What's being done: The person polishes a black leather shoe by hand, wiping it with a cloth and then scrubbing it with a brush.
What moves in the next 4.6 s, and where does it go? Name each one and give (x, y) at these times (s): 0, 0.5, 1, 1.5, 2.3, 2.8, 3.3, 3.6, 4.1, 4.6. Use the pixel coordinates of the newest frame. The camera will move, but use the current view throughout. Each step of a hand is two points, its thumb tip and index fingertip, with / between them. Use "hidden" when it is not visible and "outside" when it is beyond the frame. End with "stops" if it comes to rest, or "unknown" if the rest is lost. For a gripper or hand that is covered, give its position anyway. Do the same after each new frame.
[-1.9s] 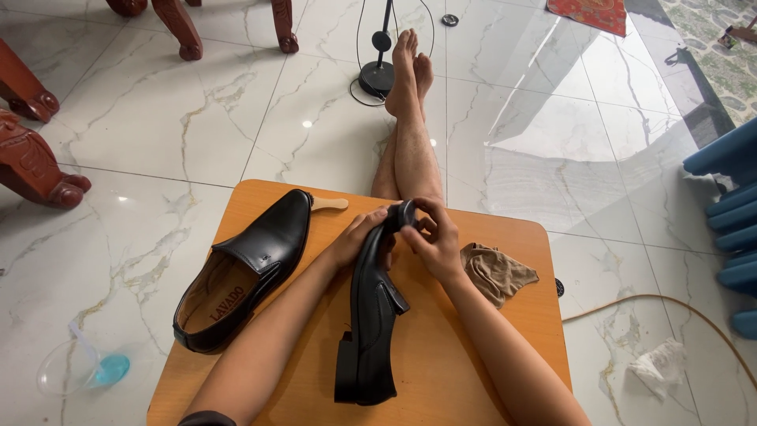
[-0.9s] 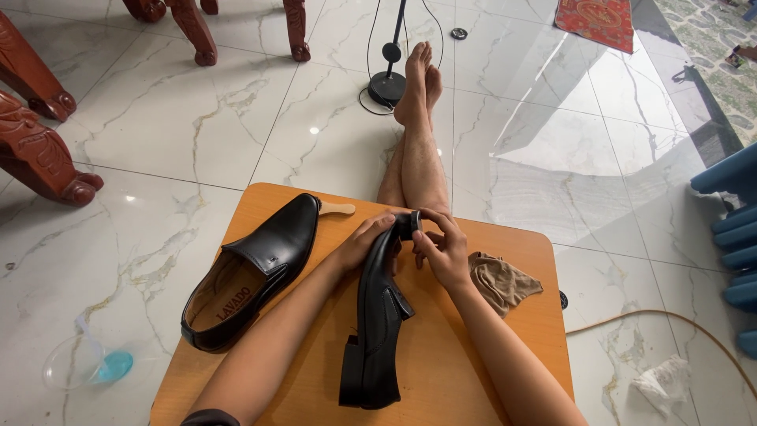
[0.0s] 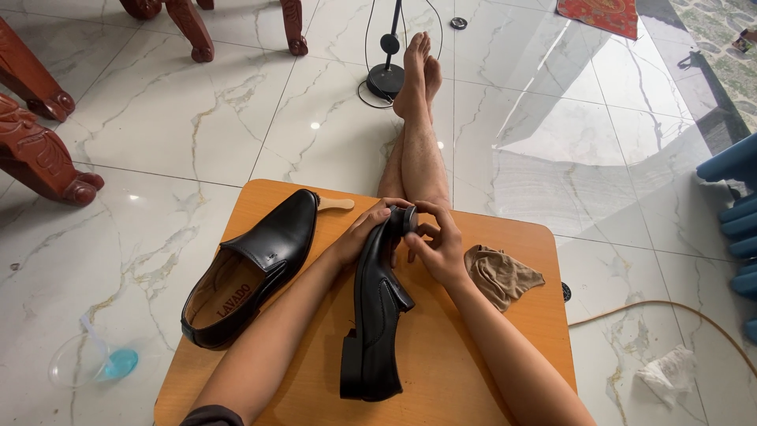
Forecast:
black leather shoe: (375, 310) (378, 309) (376, 306) (370, 308) (360, 312) stops
black shoe brush: (405, 220) (406, 219) (405, 223) (388, 253) (389, 264) (390, 279) (390, 287) (386, 265) (383, 256) (379, 252)
left hand: (386, 207)/(409, 201) (389, 209)/(410, 205) (388, 205)/(412, 198) (381, 204)/(406, 194) (379, 205)/(405, 205) (375, 210)/(394, 211) (371, 204)/(389, 208) stops
right hand: (404, 242)/(415, 207) (408, 238)/(417, 205) (398, 241)/(423, 199) (378, 280)/(399, 221) (373, 304)/(380, 245) (384, 307)/(385, 257) (396, 312)/(384, 262) (380, 296)/(382, 242) (374, 288)/(384, 234) (369, 282)/(387, 228)

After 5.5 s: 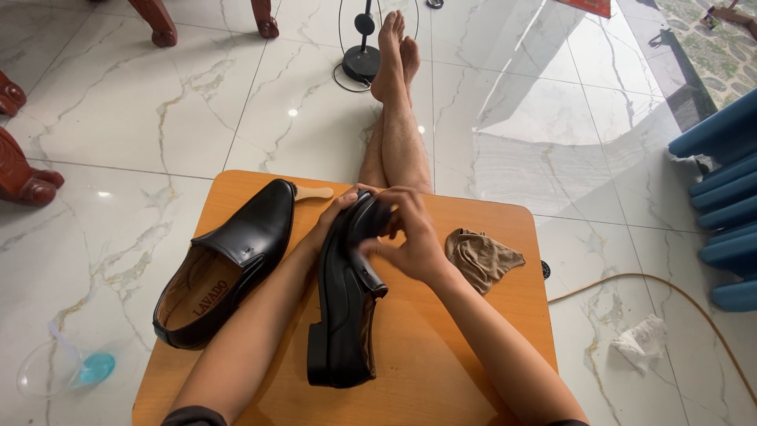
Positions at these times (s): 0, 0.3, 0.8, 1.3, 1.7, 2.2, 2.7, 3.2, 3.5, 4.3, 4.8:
black shoe brush: (370, 221) (374, 215) (352, 245) (354, 251) (341, 311) (355, 293) (335, 366) (341, 346) (325, 370) (346, 290) (338, 320)
left hand: (356, 192)/(380, 185) (357, 194)/(382, 190) (354, 191)/(379, 193) (357, 193)/(382, 195) (371, 200)/(386, 203) (374, 202)/(387, 203) (374, 202)/(388, 204) (372, 202)/(387, 205) (372, 202)/(387, 206) (367, 194)/(386, 206) (369, 191)/(387, 204)
right hand: (357, 248)/(376, 196) (357, 250)/(375, 192) (341, 272)/(353, 203) (345, 290)/(352, 221) (342, 353)/(331, 273) (358, 344)/(332, 270) (350, 395)/(310, 339) (344, 377)/(313, 324) (334, 389)/(301, 356) (340, 333)/(326, 273) (320, 360)/(317, 293)

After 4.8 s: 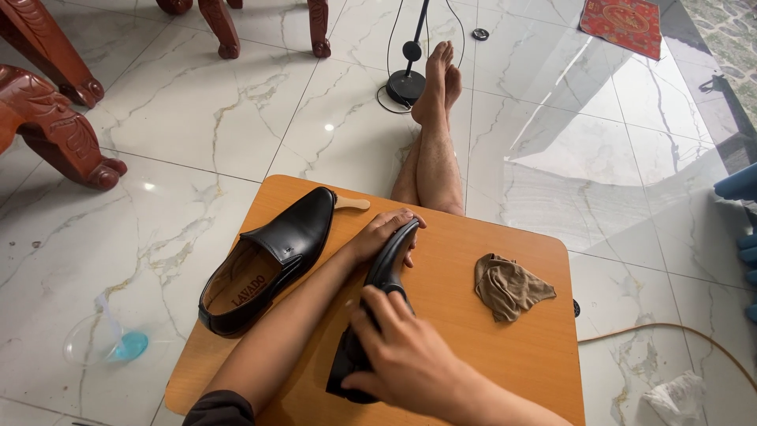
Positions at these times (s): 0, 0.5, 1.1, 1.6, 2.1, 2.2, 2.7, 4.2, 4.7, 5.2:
black leather shoe: (364, 308) (365, 314) (353, 329) (367, 318) (361, 323) (368, 324) (365, 324) (373, 322) stops
black shoe brush: (370, 331) (377, 289) (374, 284) (414, 227) (386, 275) (401, 253) (400, 255) (419, 239) (428, 231) (432, 231)
left hand: (407, 212)/(423, 226) (404, 213)/(419, 227) (403, 220)/(418, 228) (404, 221)/(413, 227) (404, 219)/(412, 223) (407, 220)/(412, 226) (407, 222)/(417, 225) (414, 223)/(420, 229) (409, 222)/(411, 216) (408, 223)/(407, 214)
right hand: (351, 369)/(354, 303) (355, 328)/(354, 270) (356, 318)/(366, 252) (391, 257)/(405, 212) (367, 301)/(383, 241) (379, 279)/(398, 225) (373, 286)/(392, 230) (406, 252)/(428, 229) (447, 222)/(441, 225) (448, 219)/(439, 214)

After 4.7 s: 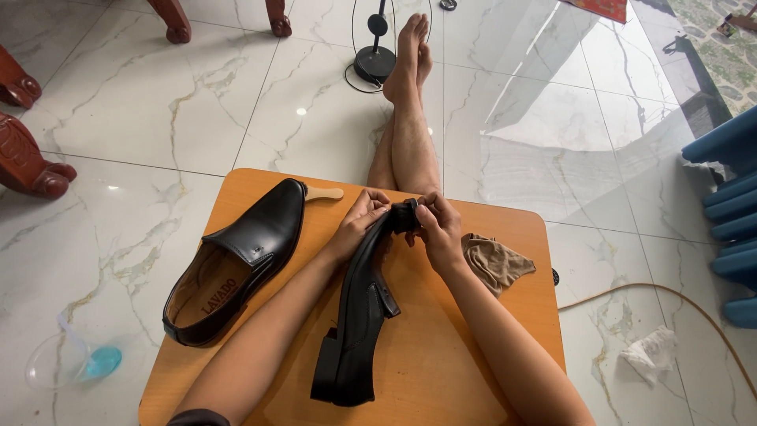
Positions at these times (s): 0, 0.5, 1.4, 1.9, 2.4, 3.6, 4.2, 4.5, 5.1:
black shoe brush: (405, 215) (408, 215) (410, 211) (408, 216) (407, 212) (409, 212) (418, 207) (416, 206) (427, 206)
right hand: (424, 205)/(417, 207) (424, 202)/(415, 197) (434, 200)/(413, 186) (424, 206)/(414, 198) (426, 201)/(411, 196) (426, 199)/(409, 195) (431, 203)/(420, 182) (435, 194)/(418, 184) (454, 194)/(428, 183)

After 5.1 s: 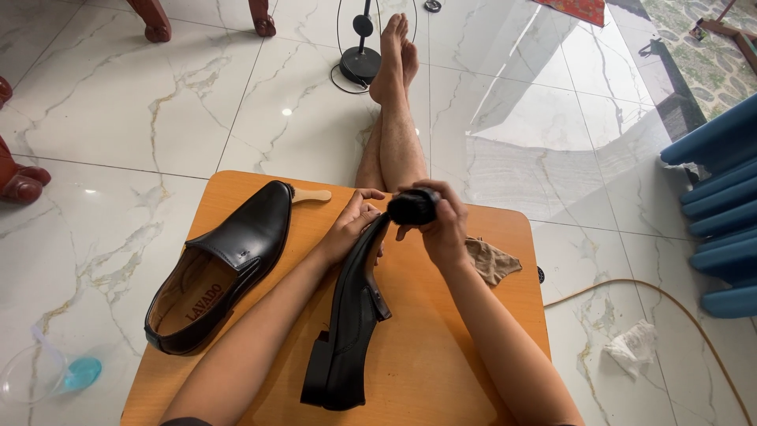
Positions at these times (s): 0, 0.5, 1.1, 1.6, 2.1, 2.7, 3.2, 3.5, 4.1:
black shoe brush: (413, 207) (398, 214) (427, 195) (417, 207) (398, 211) (398, 215) (392, 220) (388, 218) (386, 223)
left hand: (375, 209)/(379, 198) (371, 209)/(376, 198) (372, 211)/(377, 194) (373, 211)/(375, 189) (367, 202)/(375, 191) (373, 225)/(382, 198) (369, 225)/(377, 196) (365, 224)/(375, 193) (357, 219)/(366, 185)
right hand: (440, 195)/(413, 185) (417, 200)/(397, 202) (464, 184)/(437, 178) (454, 199)/(424, 188) (417, 198)/(403, 200) (415, 202)/(399, 207) (411, 215)/(408, 230) (406, 218)/(406, 230) (396, 224)/(400, 235)

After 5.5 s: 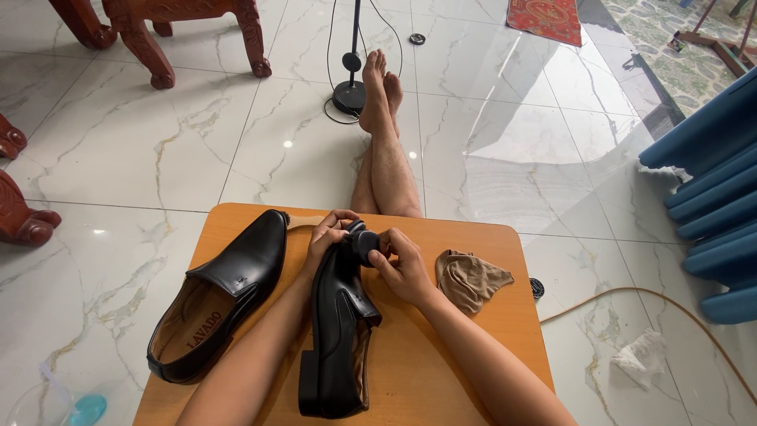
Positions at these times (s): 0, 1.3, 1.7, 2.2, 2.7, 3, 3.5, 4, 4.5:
black leather shoe: (338, 323) (335, 315) (340, 316) (360, 303) (355, 297) (353, 297) (352, 304) stops
black shoe brush: (364, 246) (375, 246) (374, 251) (391, 227) (386, 235) (386, 235) (387, 228) (387, 235) (385, 229)
left hand: (345, 232)/(357, 216) (353, 230)/(362, 218) (355, 230)/(362, 216) (363, 240)/(363, 198) (365, 235)/(364, 212) (357, 223)/(360, 216) (360, 224)/(355, 225) (365, 231)/(358, 230) (367, 230)/(359, 229)
right hand: (371, 249)/(384, 254) (363, 259)/(386, 249) (371, 260)/(375, 232) (384, 232)/(393, 212) (389, 233)/(387, 216) (377, 238)/(382, 217) (381, 231)/(385, 210) (382, 238)/(384, 217) (386, 236)/(386, 201)

